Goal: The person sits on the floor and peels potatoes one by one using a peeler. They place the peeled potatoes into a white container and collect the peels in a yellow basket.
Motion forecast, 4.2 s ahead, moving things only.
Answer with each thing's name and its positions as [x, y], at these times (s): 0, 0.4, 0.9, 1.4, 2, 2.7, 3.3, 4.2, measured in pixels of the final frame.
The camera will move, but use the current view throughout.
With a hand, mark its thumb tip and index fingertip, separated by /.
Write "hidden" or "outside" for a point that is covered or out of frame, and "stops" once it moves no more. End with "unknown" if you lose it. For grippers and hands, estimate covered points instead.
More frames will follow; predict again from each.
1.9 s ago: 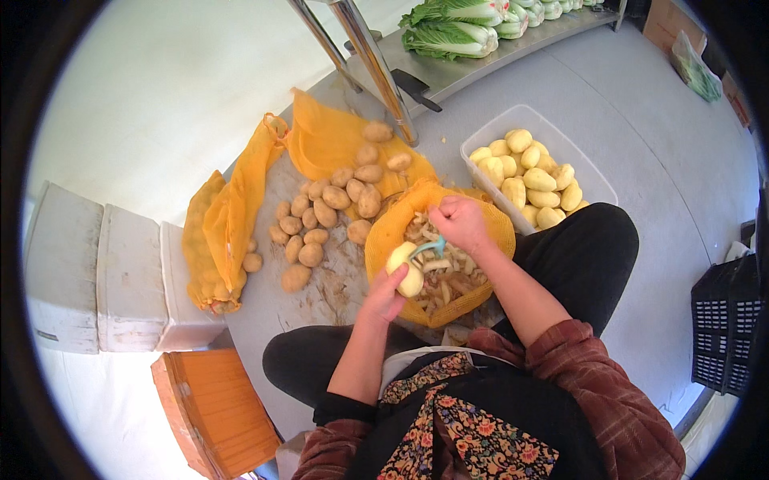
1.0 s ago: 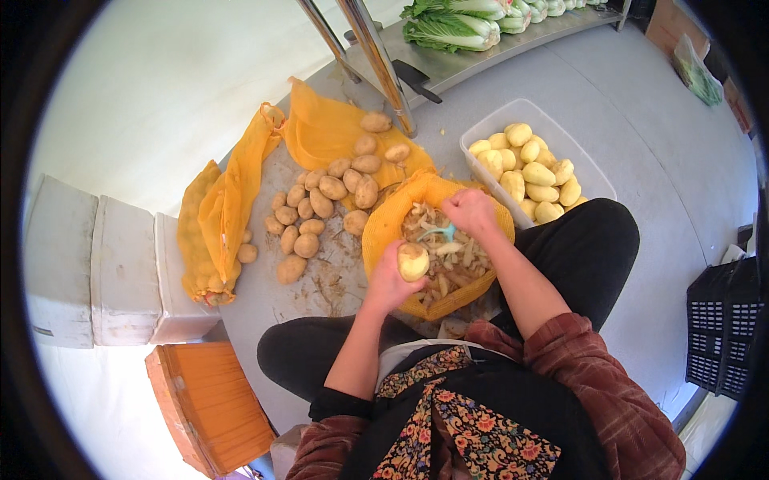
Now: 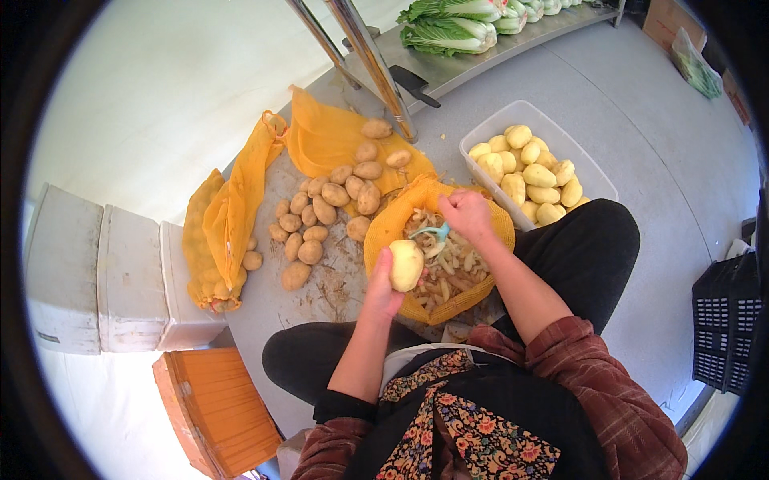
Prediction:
teal vegetable peeler: [436, 233] [444, 232] [435, 238] [445, 227] [436, 235] [435, 248] [442, 232] [436, 258]
mostly peeled yellow potato: [405, 265] [408, 272] [411, 266] [414, 269] [403, 263] [415, 280] [408, 267] [430, 221]
left hand: [392, 250]/[402, 244] [389, 254]/[413, 250] [399, 251]/[417, 248] [429, 289]/[417, 251] [420, 275]/[407, 244] [424, 282]/[420, 258] [432, 281]/[411, 247] [440, 212]/[435, 200]
right hand: [441, 200]/[448, 209] [451, 203]/[461, 215] [438, 203]/[446, 217] [453, 200]/[459, 208] [440, 205]/[445, 215] [433, 214]/[441, 220] [451, 205]/[457, 214] [441, 231]/[449, 232]

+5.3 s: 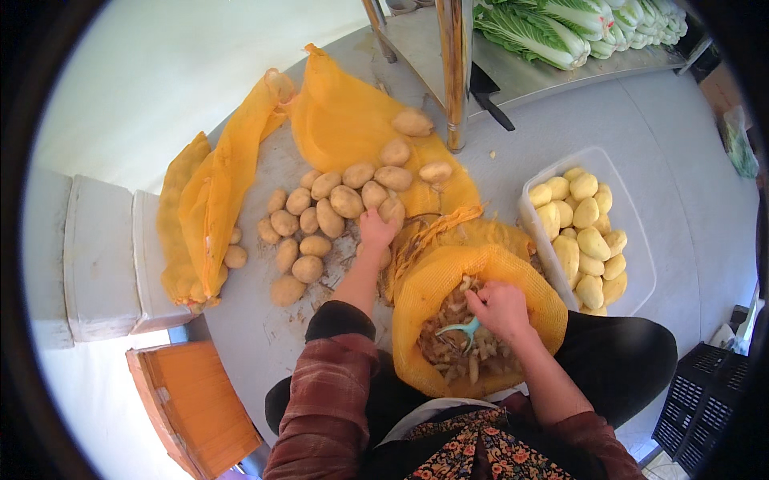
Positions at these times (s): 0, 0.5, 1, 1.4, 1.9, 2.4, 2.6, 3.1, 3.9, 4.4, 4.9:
teal vegetable peeler: [464, 330] [465, 313] [454, 335] [478, 297] [451, 347] [449, 344] [470, 307] [455, 343] [469, 312] [467, 324] [486, 291]
large oblong potato: [390, 212] [386, 215] [440, 326] [438, 365] [436, 336] [431, 332] [440, 345] [429, 332] [438, 342] [424, 330] [436, 349]
left hand: [395, 220]/[375, 206] [373, 201]/[395, 203] [430, 305]/[445, 297] [430, 349]/[455, 338] [422, 321]/[447, 314] [420, 317]/[439, 312] [433, 327]/[446, 316] [410, 318]/[436, 309] [428, 324]/[443, 314] [410, 316]/[434, 307] [433, 332]/[448, 325]
right hand: [471, 296]/[483, 305] [472, 281]/[485, 292] [463, 288]/[471, 293] [486, 272]/[491, 278] [460, 306]/[466, 305] [458, 304]/[462, 299] [482, 274]/[485, 278] [463, 306]/[469, 305] [475, 280]/[479, 283] [480, 289]/[484, 292] [505, 266]/[505, 272]

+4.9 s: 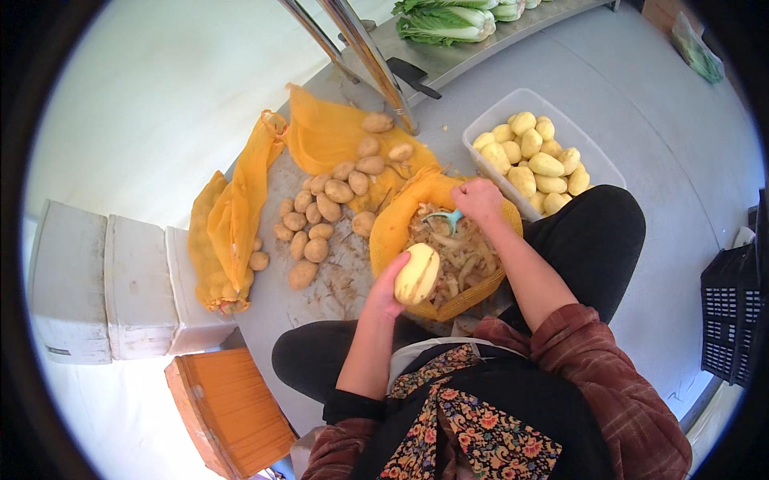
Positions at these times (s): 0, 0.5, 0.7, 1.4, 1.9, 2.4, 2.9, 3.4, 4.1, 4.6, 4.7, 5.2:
teal vegetable peeler: [447, 218] [446, 220] [438, 235] [434, 251] [438, 232] [448, 217] [447, 229] [444, 229] [447, 232] [444, 243] [451, 229] [431, 260]
large oblong potato: [416, 275] [413, 271] [405, 263] [411, 265] [407, 258] [421, 274] [421, 272] [418, 265] [423, 266] [428, 268] [426, 269] [414, 265]
left hand: [403, 251]/[420, 250] [399, 252]/[414, 247] [386, 246]/[408, 242] [399, 248]/[421, 248] [391, 245]/[413, 237] [402, 249]/[431, 252] [405, 252]/[427, 251] [399, 251]/[424, 243] [438, 285]/[420, 248] [436, 285]/[422, 247] [436, 285]/[421, 248] [394, 245]/[418, 242]
right hand: [453, 191]/[460, 200] [453, 190]/[461, 200] [439, 202]/[445, 209] [431, 211]/[443, 217] [442, 195]/[449, 206] [453, 189]/[460, 203] [443, 202]/[451, 212] [448, 195]/[456, 205] [447, 201]/[454, 205] [446, 205]/[454, 210] [450, 200]/[460, 207] [424, 217]/[435, 223]

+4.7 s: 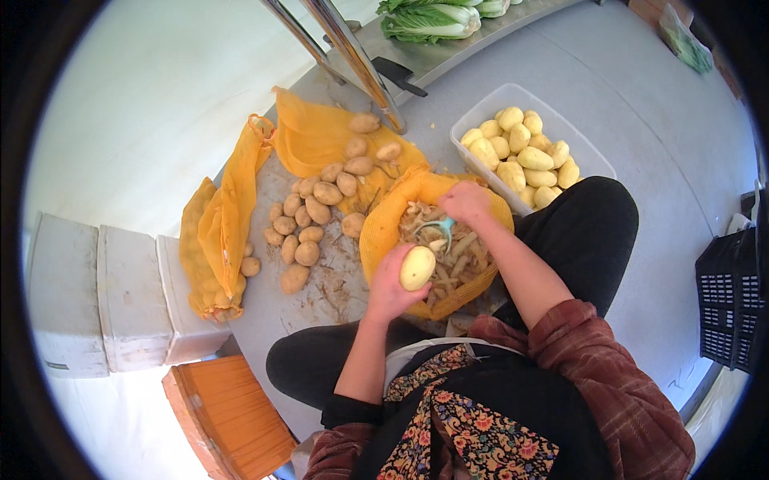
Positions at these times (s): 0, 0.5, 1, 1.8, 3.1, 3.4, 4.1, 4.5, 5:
teal vegetable peeler: [441, 227] [423, 258] [441, 215] [422, 263] [438, 239] [439, 220] [441, 216] [438, 250] [442, 222]
large oblong potato: [417, 268] [405, 264] [415, 276] [412, 269] [414, 278] [393, 260] [411, 265] [422, 277] [415, 271]
left hand: [428, 283]/[411, 247] [384, 245]/[409, 241] [400, 251]/[421, 249] [389, 248]/[410, 246] [413, 265]/[415, 254] [376, 248]/[391, 239] [405, 262]/[414, 242] [425, 276]/[422, 252] [425, 278]/[418, 248]
right hand: [439, 198]/[449, 204] [414, 216]/[425, 221] [446, 185]/[454, 192] [414, 222]/[425, 223] [431, 207]/[439, 213] [447, 191]/[456, 198] [445, 181]/[451, 192] [421, 211]/[433, 218] [441, 188]/[450, 195]

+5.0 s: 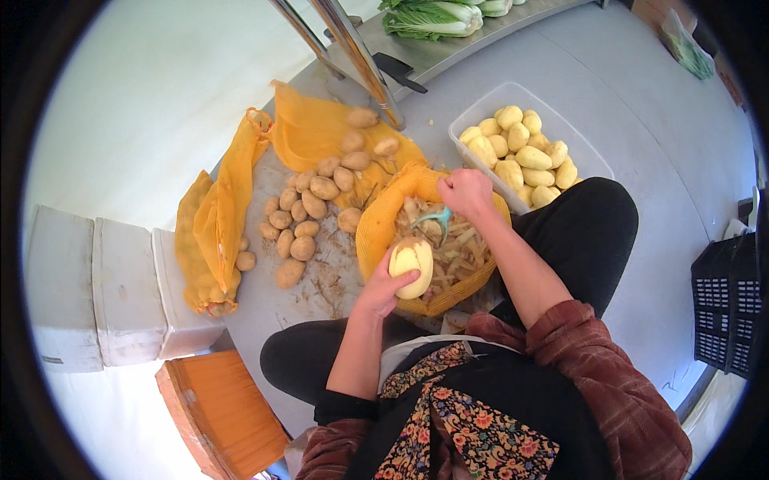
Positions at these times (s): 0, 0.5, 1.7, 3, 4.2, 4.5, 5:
teal vegetable peeler: [439, 218] [439, 219] [437, 227] [428, 234] [429, 224] [424, 234] [430, 224]
left hand: [421, 274]/[414, 245] [426, 278]/[411, 243] [417, 279]/[410, 242] [422, 274]/[401, 238] [378, 244]/[407, 237] [418, 261]/[403, 239] [417, 265]/[397, 237]

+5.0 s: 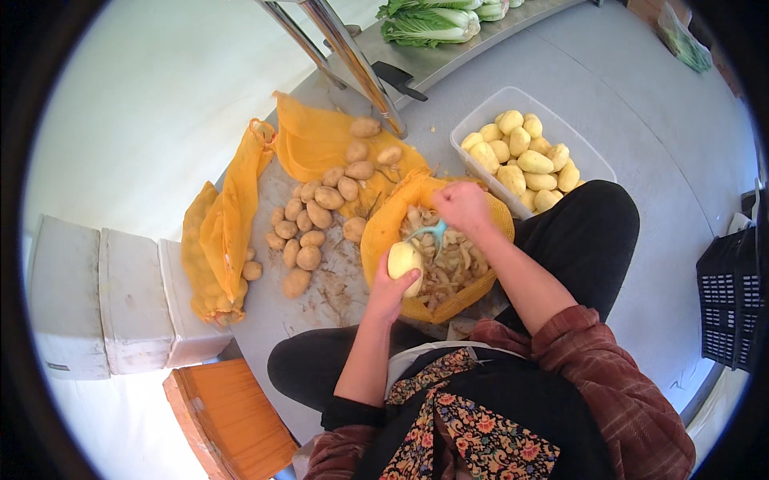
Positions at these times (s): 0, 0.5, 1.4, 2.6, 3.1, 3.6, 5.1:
teal vegetable peeler: [434, 232] [439, 220] [433, 239] [443, 257] [448, 254] [436, 228] [436, 222]
large oblong potato: [405, 266] [404, 267] [404, 270] [492, 125] stops
rounded brown potato: [354, 229] [354, 229] [354, 229] [354, 229] [365, 243] [338, 224] [415, 282]
left hand: [421, 272]/[401, 246] [401, 265]/[402, 247] [389, 257]/[403, 246] [346, 218]/[344, 215] [373, 256]/[363, 239] [330, 214]/[341, 217] [400, 253]/[422, 259]
right hand: [437, 195]/[443, 203] [445, 187]/[450, 197] [431, 199]/[439, 210] [437, 221]/[454, 231] [438, 219]/[457, 230] [426, 199]/[444, 213] [436, 192]/[446, 200]

